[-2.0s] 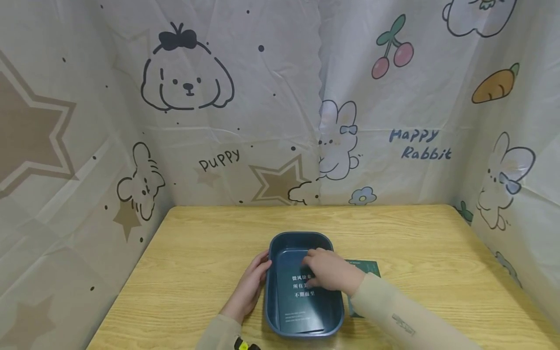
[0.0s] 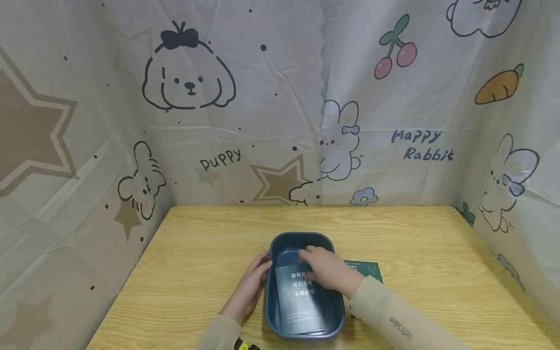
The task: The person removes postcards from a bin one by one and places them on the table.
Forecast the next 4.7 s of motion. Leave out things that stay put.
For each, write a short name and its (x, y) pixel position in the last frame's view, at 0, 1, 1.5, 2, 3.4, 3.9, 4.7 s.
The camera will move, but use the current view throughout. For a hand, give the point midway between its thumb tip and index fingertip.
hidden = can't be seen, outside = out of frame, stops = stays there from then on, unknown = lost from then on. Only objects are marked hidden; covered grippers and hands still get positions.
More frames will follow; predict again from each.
dark green postcard reading 微风徐来 所有美好 不期而至: (299, 297) (299, 291) (298, 280) (320, 260) (370, 278) (369, 286) (369, 288)
right hand: (294, 268) (296, 260) (301, 249) (325, 230) (366, 248) (365, 254) (363, 258)

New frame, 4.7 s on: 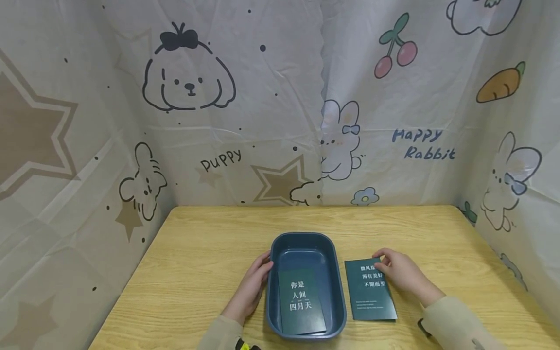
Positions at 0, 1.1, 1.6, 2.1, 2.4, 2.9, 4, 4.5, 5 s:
right hand: (365, 258) (366, 262) (366, 262) (365, 263) (366, 263) (366, 263) (359, 258) (331, 249) (300, 259)

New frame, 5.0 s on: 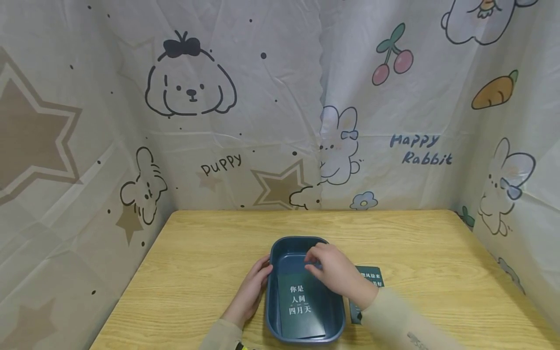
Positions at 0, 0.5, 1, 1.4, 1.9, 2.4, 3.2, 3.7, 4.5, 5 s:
dark green postcard reading 你是人间四月天: (300, 304) (300, 304) (300, 304) (300, 304) (300, 303) (300, 302) (299, 295) (299, 291) (314, 274) (346, 266)
right hand: (300, 262) (290, 278) (293, 281) (293, 281) (293, 281) (293, 279) (292, 264) (294, 259) (316, 241) (344, 233)

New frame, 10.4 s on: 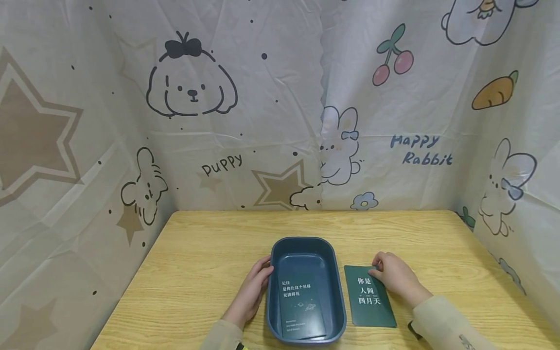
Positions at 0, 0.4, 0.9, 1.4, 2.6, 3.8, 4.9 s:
right hand: (362, 266) (363, 267) (363, 265) (351, 254) (294, 271) (292, 279) (292, 279)

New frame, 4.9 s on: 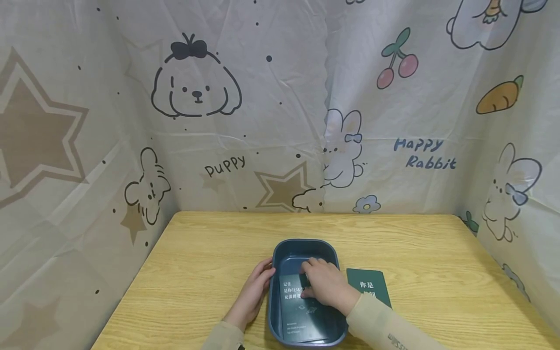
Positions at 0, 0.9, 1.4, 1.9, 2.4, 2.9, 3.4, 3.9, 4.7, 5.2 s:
dark green postcard with small planet drawings: (303, 306) (301, 303) (301, 302) (300, 300) (301, 295) (302, 289) (324, 276) (348, 269) (373, 281) (377, 288)
right hand: (294, 281) (294, 272) (294, 271) (295, 266) (297, 262) (302, 254) (326, 242) (350, 237) (370, 247) (370, 256)

